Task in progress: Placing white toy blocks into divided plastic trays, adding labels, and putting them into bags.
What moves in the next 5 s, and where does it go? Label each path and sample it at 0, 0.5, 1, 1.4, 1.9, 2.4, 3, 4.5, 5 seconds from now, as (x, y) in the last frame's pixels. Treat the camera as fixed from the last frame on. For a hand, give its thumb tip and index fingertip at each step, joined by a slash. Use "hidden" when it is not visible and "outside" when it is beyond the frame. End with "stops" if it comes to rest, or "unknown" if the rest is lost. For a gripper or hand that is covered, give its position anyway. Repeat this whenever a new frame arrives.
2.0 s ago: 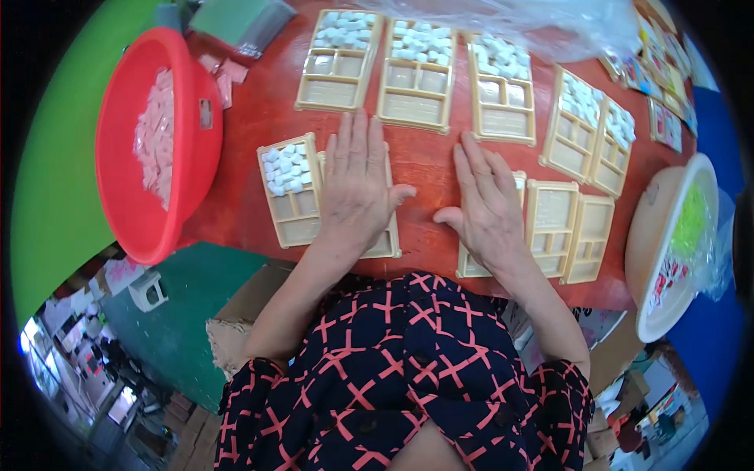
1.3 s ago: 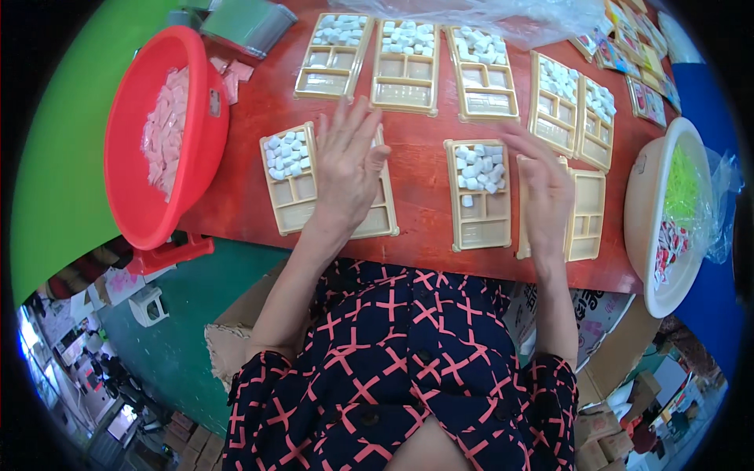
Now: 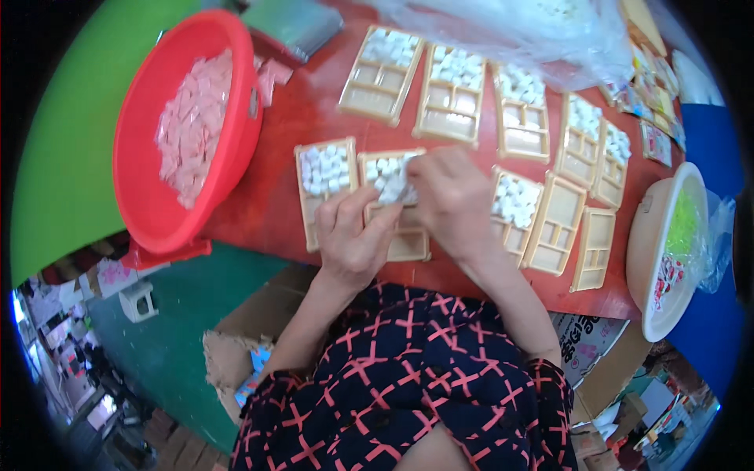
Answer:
handful of white blocks: hidden hidden hidden outside outside outside (570, 168) hidden hidden
handful of white blocks: hidden hidden hidden outside outside outside (633, 231) hidden hidden
left hand: (384, 223)/(392, 208) outside outside outside outside outside (567, 132)/(563, 141) (553, 231)/(569, 180) (553, 228)/(573, 181)
right hand: (422, 188)/(423, 177) (554, 9)/(560, 7) outside outside outside outside (619, 207)/(615, 205) (579, 218)/(586, 211) (566, 213)/(587, 189)

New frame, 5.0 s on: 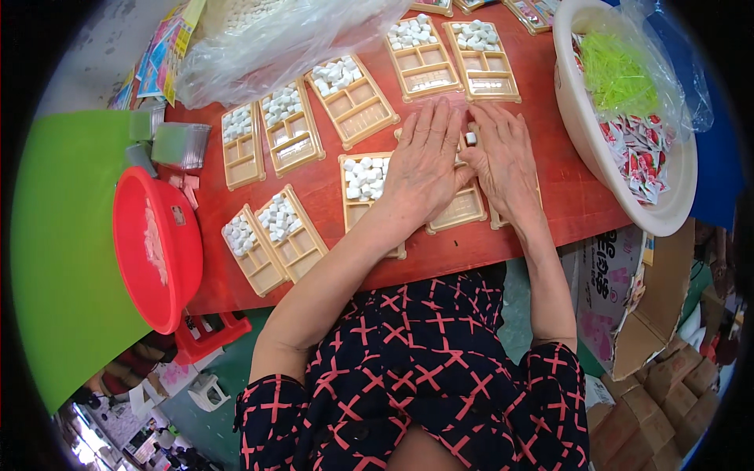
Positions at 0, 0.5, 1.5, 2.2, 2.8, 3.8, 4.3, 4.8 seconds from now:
handful of white blocks: hidden (457, 147) (433, 153) stops
white toy block: (470, 138) (470, 138) (470, 138) (470, 138) (470, 138) (470, 138) (485, 144) (523, 147)
white toy block: hidden (503, 180) (503, 180) (503, 180) (503, 180) (506, 149) hidden hidden
white toy block: hidden hidden hidden (439, 190) (439, 190) (439, 176) (439, 169) hidden
left hand: (471, 169)/(457, 111) (466, 157)/(455, 110) (493, 174)/(499, 141) (404, 167)/(414, 151) (426, 196)/(430, 186) (450, 165)/(454, 155) (430, 186)/(431, 169) (470, 204)/(478, 137)
right hand: (464, 147)/(479, 108) (551, 113)/(517, 98) (513, 109)/(509, 101) (527, 167)/(527, 160) (519, 180)/(523, 176) (514, 149)/(514, 138) (499, 146)/(501, 139) (528, 158)/(530, 147)

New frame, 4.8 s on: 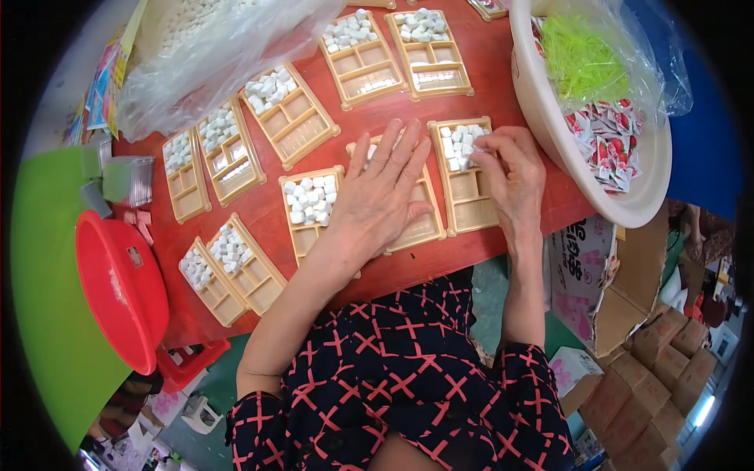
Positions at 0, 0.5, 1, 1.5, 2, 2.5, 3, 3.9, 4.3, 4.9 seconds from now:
clear plastic bag of white blocks: (212, 53) (212, 53) (212, 53) (237, 13) (216, 17) (224, 6) stops
left hand: (424, 210)/(426, 139) (414, 205)/(408, 145) (311, 46)/(309, 42) (236, 15)/outside (148, 24)/(169, 14) (550, 267)/(558, 276) (550, 300)/(551, 287) (487, 307)/(468, 321) (447, 309)/(445, 298) (453, 308)/(454, 295)
right hand: (483, 155)/(485, 143) (419, 197)/(436, 119) (449, 36)/(454, 5) (293, 1)/outside (193, 42)/(185, 25) (517, 370)/(544, 327) (569, 352)/(578, 311) (629, 223)/(633, 227) outside/(565, 5) (638, 37)/(631, 32)

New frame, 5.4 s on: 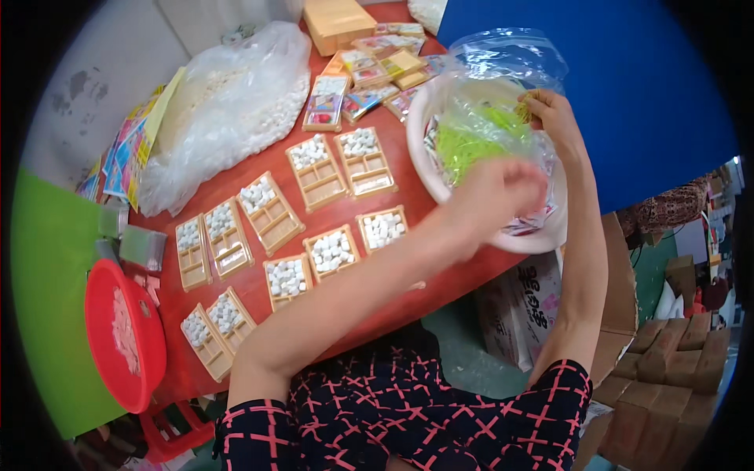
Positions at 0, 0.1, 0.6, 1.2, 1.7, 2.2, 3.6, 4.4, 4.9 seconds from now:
bunch of green plastic picks: (524, 110) (531, 107) (506, 161) (319, 252) (289, 256) (298, 274) (234, 296) (198, 316) (212, 334)
left hand: (532, 191)/(540, 189) (528, 115)/(532, 115) (497, 135)/(510, 127) (303, 227)/(318, 225) (306, 239)/(321, 235) (302, 270)/(314, 274) (223, 282)/(235, 274) (199, 312)/(203, 302) (212, 329)/(201, 314)
right hand: (525, 98)/(517, 99) (531, 98)/(522, 98) (515, 162)/(511, 140) (372, 185)/(366, 172) (347, 181)/(344, 180) (290, 255)/(289, 257) (246, 243)/(246, 239) (200, 261)/(202, 259) (203, 299)/(202, 296)

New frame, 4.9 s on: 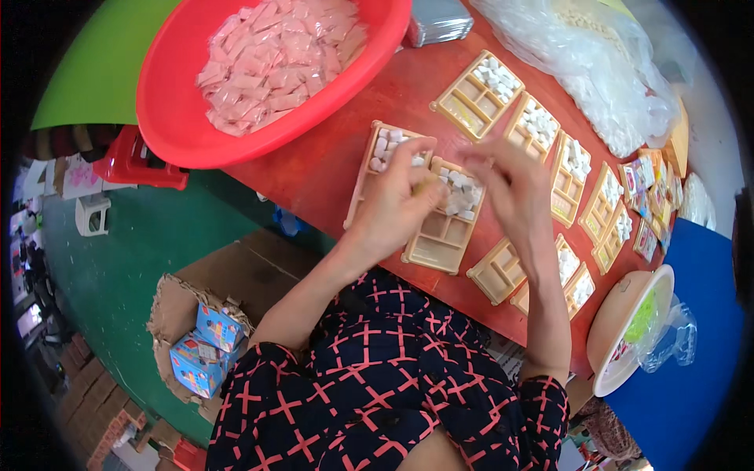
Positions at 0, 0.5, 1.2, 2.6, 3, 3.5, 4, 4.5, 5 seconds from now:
bunch of green plastic picks: (424, 184) (394, 269) (361, 249) (448, 305) (472, 302) (478, 299) (484, 294) (503, 304) hidden
green plastic pick: hidden hidden hidden hidden hidden (488, 300) (496, 283) stops
left hand: (440, 186)/(433, 148) (402, 273)/(402, 227) (361, 228)/(365, 211) (469, 275)/(484, 272) (474, 291)/(483, 293) (480, 285)/(484, 285) (483, 283)/(488, 280) (526, 276)/(527, 288) (539, 307)/(537, 314)
right hand: (478, 158)/(476, 152) (418, 260)/(422, 258) (412, 214)/(414, 213) (470, 302)/(474, 295) (503, 306)/(507, 305) (502, 302)/(506, 303) (503, 302)/(507, 302) (536, 318)/(544, 313) (553, 333)/(557, 331)

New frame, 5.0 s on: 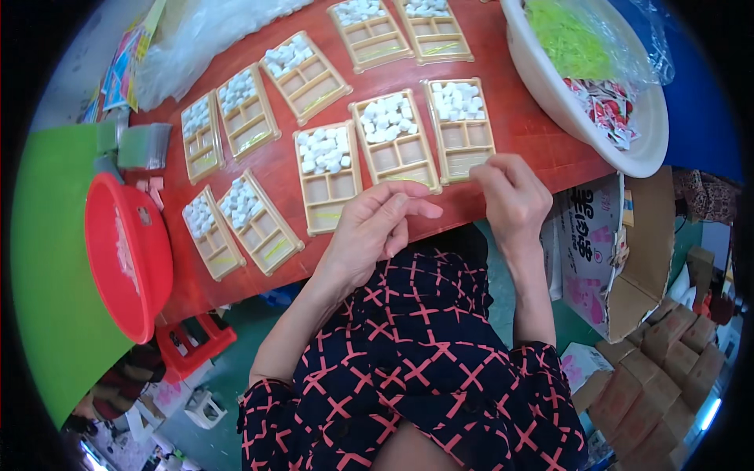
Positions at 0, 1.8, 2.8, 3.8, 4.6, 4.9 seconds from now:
bunch of pink packets: hidden (135, 239) (112, 263) (308, 182) (365, 146) (339, 140)
pink packet: hidden hidden hidden (467, 44) (421, 38) hidden
pink packet: hidden hidden hidden hidden (374, 99) (396, 45)
left hand: (399, 187)/(423, 190) (144, 233)/(134, 221) (103, 262)/(103, 253) (292, 137)/(308, 126) (354, 108)/(363, 97) (332, 102)/(339, 97)

